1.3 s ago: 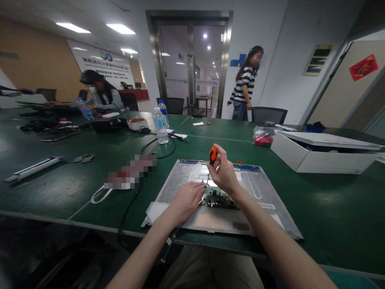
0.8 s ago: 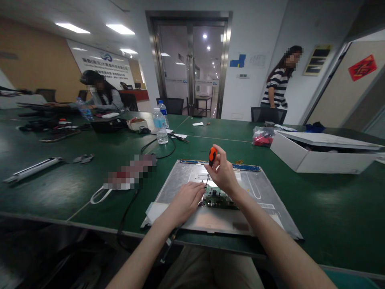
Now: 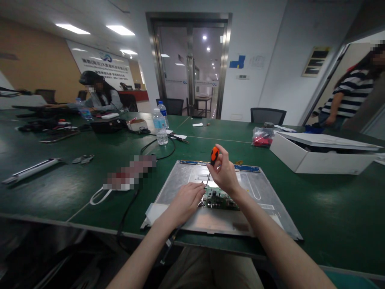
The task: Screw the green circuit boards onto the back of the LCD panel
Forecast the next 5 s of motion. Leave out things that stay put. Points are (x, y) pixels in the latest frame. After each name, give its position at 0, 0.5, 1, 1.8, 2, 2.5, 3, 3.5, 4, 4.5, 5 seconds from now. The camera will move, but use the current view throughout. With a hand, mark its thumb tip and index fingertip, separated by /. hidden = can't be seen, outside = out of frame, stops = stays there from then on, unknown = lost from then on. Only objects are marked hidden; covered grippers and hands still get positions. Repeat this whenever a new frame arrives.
left hand: (204, 190)/(209, 189) (204, 191)/(209, 189) (205, 191)/(209, 188) (204, 191)/(209, 189) (205, 191)/(209, 189) (202, 188)/(206, 187) (201, 181)/(201, 181) (196, 194)/(198, 197) (202, 201)/(203, 203) (202, 203)/(205, 204) (203, 205)/(205, 207)

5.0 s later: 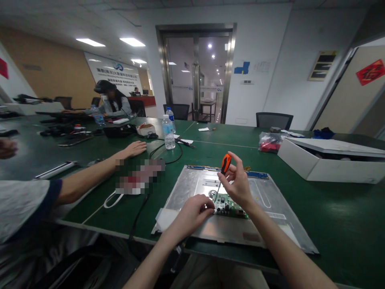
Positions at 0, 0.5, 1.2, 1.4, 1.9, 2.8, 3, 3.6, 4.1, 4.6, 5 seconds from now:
orange and black screwdriver: (224, 170) (221, 172) (219, 177) (219, 177) stops
right hand: (220, 174)/(228, 153) (217, 178)/(223, 155) (216, 182)/(221, 159) (215, 183)/(220, 160) (214, 185)/(218, 162) (212, 188)/(218, 163) (216, 186)/(219, 162) (215, 185)/(219, 163) (217, 186)/(219, 165) (216, 185)/(217, 165) (215, 181)/(219, 165)

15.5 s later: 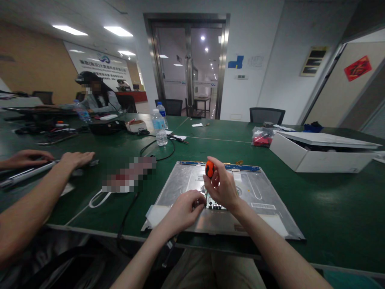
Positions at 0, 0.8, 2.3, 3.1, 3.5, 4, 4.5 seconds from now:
right hand: (207, 177)/(207, 160) (207, 179)/(208, 159) (206, 179)/(208, 163) (207, 180)/(208, 162) (204, 179)/(207, 163) stops

